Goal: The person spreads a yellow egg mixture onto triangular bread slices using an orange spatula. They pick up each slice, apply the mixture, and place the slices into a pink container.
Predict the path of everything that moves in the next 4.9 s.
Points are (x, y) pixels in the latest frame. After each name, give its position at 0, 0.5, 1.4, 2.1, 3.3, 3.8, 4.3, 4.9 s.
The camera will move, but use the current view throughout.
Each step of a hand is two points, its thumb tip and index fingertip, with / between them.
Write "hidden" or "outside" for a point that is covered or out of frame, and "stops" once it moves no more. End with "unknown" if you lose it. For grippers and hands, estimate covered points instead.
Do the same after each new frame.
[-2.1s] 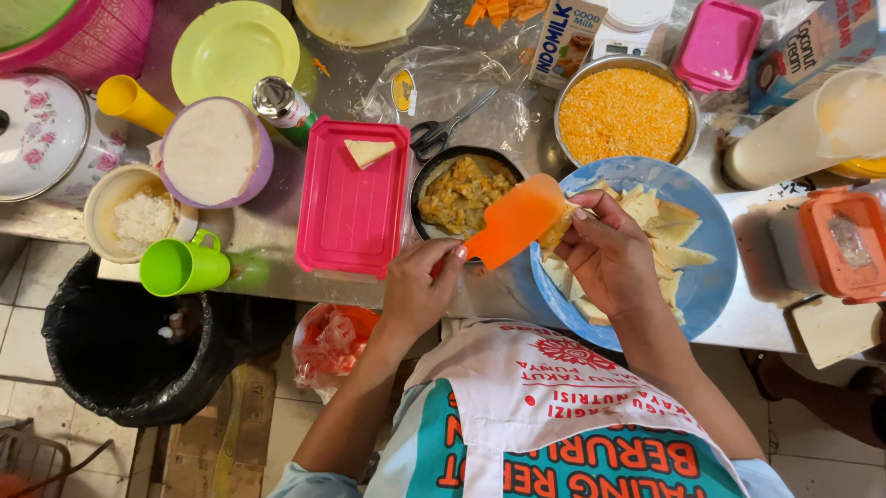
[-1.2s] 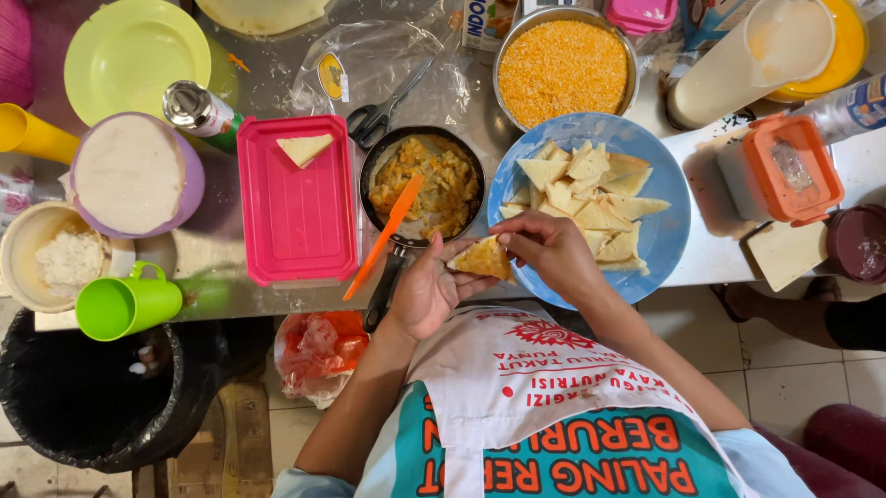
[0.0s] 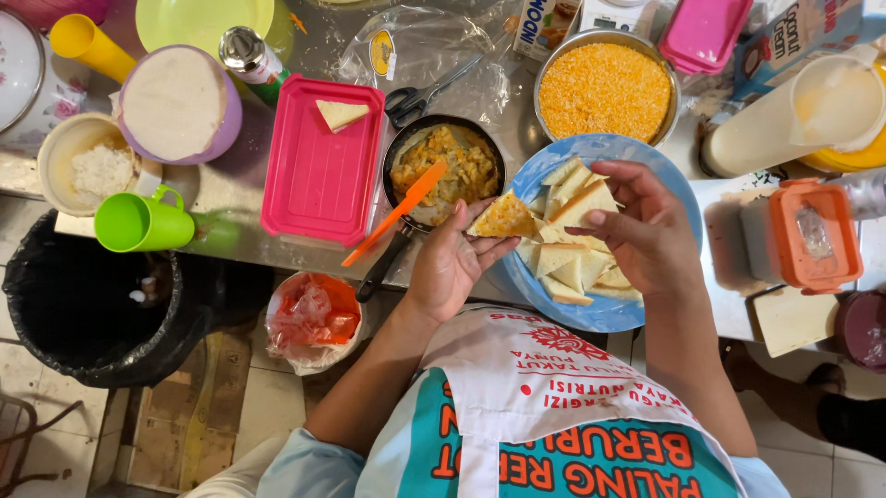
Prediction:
triangular bread slice with egg spread: (504, 219) (524, 233) (476, 199) (469, 187) (451, 193) (455, 199) (468, 218) (490, 179)
plain triangular bread slice: (586, 206) (545, 261) (478, 200) (464, 194) (442, 195) (448, 203) (462, 207) (494, 170)
left hand: (454, 199)/(498, 197) (480, 226)/(521, 215) (484, 223)/(485, 182) (451, 202)/(461, 180) (450, 193)/(448, 187) (458, 205)/(454, 191) (455, 202)/(451, 172) (411, 217)/(405, 198)
right hand: (587, 216)/(601, 169) (561, 258)/(569, 232) (503, 203)/(522, 175) (485, 220)/(515, 186) (472, 206)/(473, 180) (471, 218)/(477, 180) (473, 209)/(479, 172) (520, 155)/(503, 136)

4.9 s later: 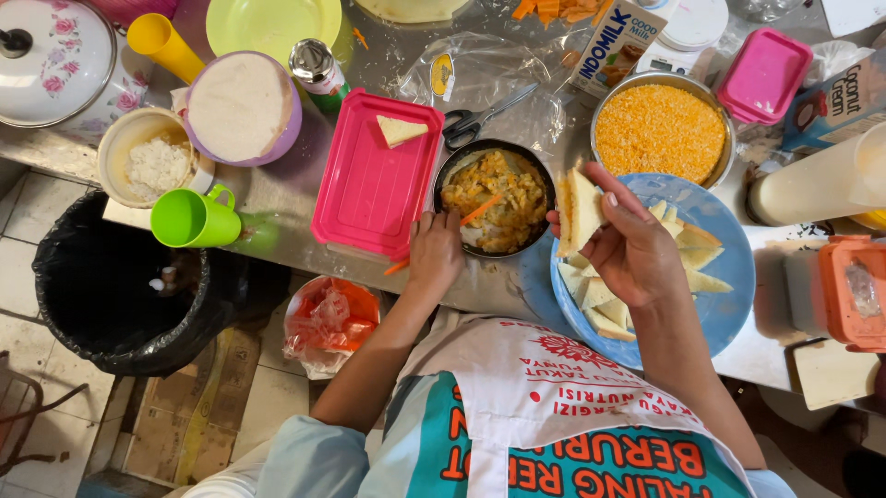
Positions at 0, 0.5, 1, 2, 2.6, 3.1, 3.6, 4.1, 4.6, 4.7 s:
orange spatula: (468, 219) (501, 227) (523, 225) (515, 227) (501, 215) (482, 215) stops
triangular bread slice with egg spread: (568, 216) (583, 211) (565, 244) (570, 224) (561, 227) (526, 237) (499, 257) (426, 199) (379, 132) (380, 127)
plain triangular bread slice: (584, 210) (604, 209) (583, 236) (587, 220) (568, 228) (530, 247) (502, 263) (426, 194) (380, 126) (380, 123)
left hand: (460, 238)/(456, 218) (482, 224)/(488, 232) (506, 215)/(513, 223) (496, 223)/(500, 228) (507, 208)/(505, 183) (524, 238)/(515, 205) (506, 271)/(501, 238) (430, 202)/(418, 187) (377, 128)/(367, 131) (377, 127)/(364, 128)
right hand: (604, 197)/(585, 175) (626, 197)/(606, 169) (602, 220)/(589, 195) (600, 214)/(593, 180) (569, 235)/(595, 182) (533, 263)/(544, 207) (509, 287)/(516, 238) (545, 272)/(556, 234) (591, 271)/(597, 248) (599, 273)/(603, 253)

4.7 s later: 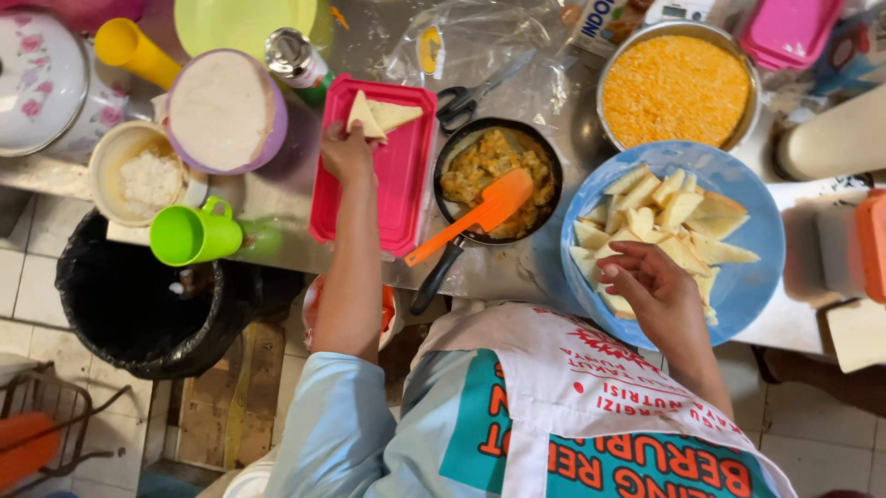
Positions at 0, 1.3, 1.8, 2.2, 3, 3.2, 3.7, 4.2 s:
orange spatula: (483, 212) (477, 207) (463, 185) (470, 197) (479, 205) (485, 207) (501, 211) (484, 210)
triangular bread slice with egg spread: hidden (669, 176) (574, 194) (535, 154) (544, 166) (541, 162) (554, 154) (526, 163)
left hand: (361, 121)/(348, 122) (453, 216)/(455, 205) (442, 200)/(445, 187) (454, 215)/(455, 205) (463, 225)/(466, 218) (469, 225)/(474, 222) (478, 222)/(485, 215) (461, 226)/(466, 222)
right hand: (609, 270)/(613, 245) (673, 199)/(684, 182) (580, 201)/(586, 196) (542, 151)/(550, 150) (549, 163)/(558, 160) (549, 160)/(554, 161) (562, 151)/(565, 150) (521, 187)/(532, 165)

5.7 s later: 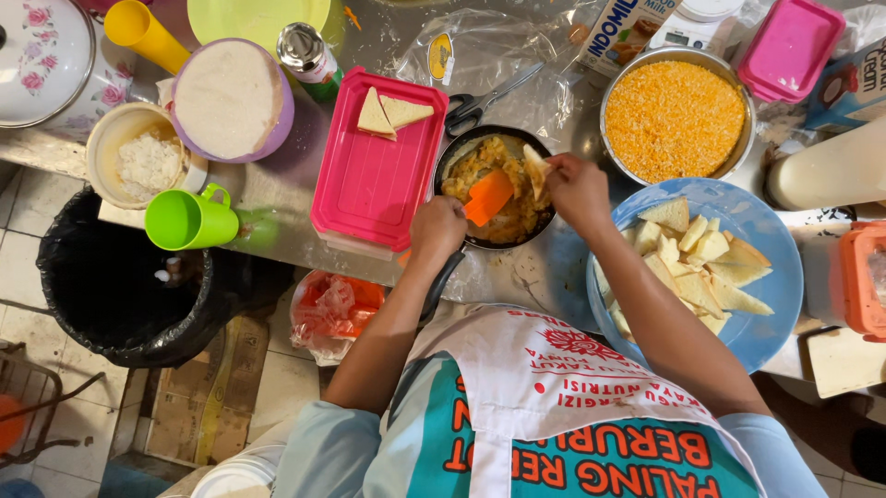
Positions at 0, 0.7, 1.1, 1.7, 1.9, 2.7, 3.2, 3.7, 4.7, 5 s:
orange spatula: (480, 206) (481, 201) (481, 202) (488, 211) (487, 214) (489, 203) (479, 188) (488, 200) (496, 193) (499, 195)
triangular bread slice with egg spread: (536, 173) (528, 168) (556, 167) (551, 171) (554, 170) (552, 200) (556, 200) (559, 203) (571, 201) (568, 200)
left hand: (463, 219)/(466, 219) (457, 221)/(459, 219) (448, 224)/(452, 210) (452, 229)/(458, 215) (450, 231)/(456, 217) (450, 223)/(458, 207) (447, 213)/(452, 201) (450, 217)/(457, 205) (456, 209)/(465, 196) (457, 210)/(467, 197)
right hand: (542, 172)/(541, 165) (536, 178)/(531, 165) (584, 173)/(568, 158) (571, 176)/(558, 160) (576, 175)/(563, 161) (576, 191)/(552, 173) (584, 192)/(556, 171) (587, 199)/(557, 173) (593, 192)/(564, 170) (593, 193)/(564, 166)

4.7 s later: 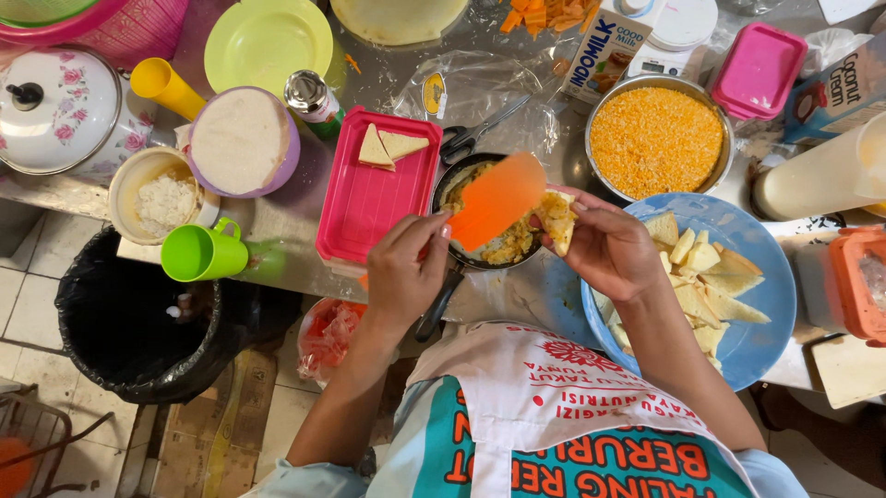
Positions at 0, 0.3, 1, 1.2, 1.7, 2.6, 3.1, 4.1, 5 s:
orange spatula: (485, 213) (486, 215) (502, 219) (506, 214) (500, 205) (507, 232) (522, 255) (527, 246) (534, 236)
triangular bread slice with egg spread: (556, 219) (554, 218) (552, 227) (552, 229) (556, 217) (577, 184) (584, 172) stops
left hand: (448, 229)/(456, 217) (449, 230)/(457, 218) (457, 229)/(469, 219) (460, 226)/(472, 217) (457, 224)/(469, 213) (459, 250)/(471, 238) (508, 274)/(524, 269) (490, 259)/(498, 249) (509, 259)/(522, 260)
right hand: (576, 209)/(548, 190) (577, 210)/(548, 187) (572, 215)/(551, 191) (571, 215)/(548, 192) (574, 210)/(554, 183) (598, 201)/(589, 169) (603, 195)/(608, 160) (608, 195)/(613, 161) (601, 194)/(607, 162)

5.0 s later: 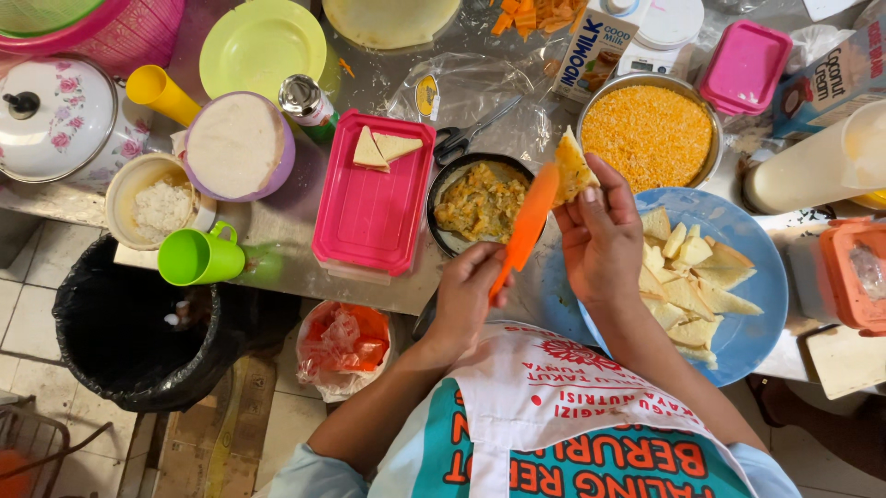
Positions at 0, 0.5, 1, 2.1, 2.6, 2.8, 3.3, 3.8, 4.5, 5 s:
orange spatula: (526, 232) (494, 209) (502, 210) (507, 217) (522, 241) (513, 233) (511, 217) (480, 209) (475, 219) (475, 219)
triangular bread slice with egg spread: (572, 170) (560, 194) (557, 220) (562, 217) (574, 178) (567, 178) (574, 200) (542, 255) (540, 256) (524, 242)
left hand: (502, 256)/(514, 256) (463, 229)/(471, 225) (464, 225)/(470, 220) (466, 229)/(472, 220) (484, 252)/(489, 240) (476, 246)/(481, 232) (471, 233)/(477, 224) (485, 228)/(482, 216) (505, 229)/(537, 239) (489, 222)/(518, 222)
right hand: (589, 188)/(595, 157) (588, 203)/(578, 169) (581, 216)/(560, 181) (580, 208)/(575, 172) (602, 201)/(596, 166) (593, 202)/(587, 165) (595, 205)/(583, 171) (571, 251)/(560, 229) (664, 219)/(674, 208) (666, 222)/(677, 210)

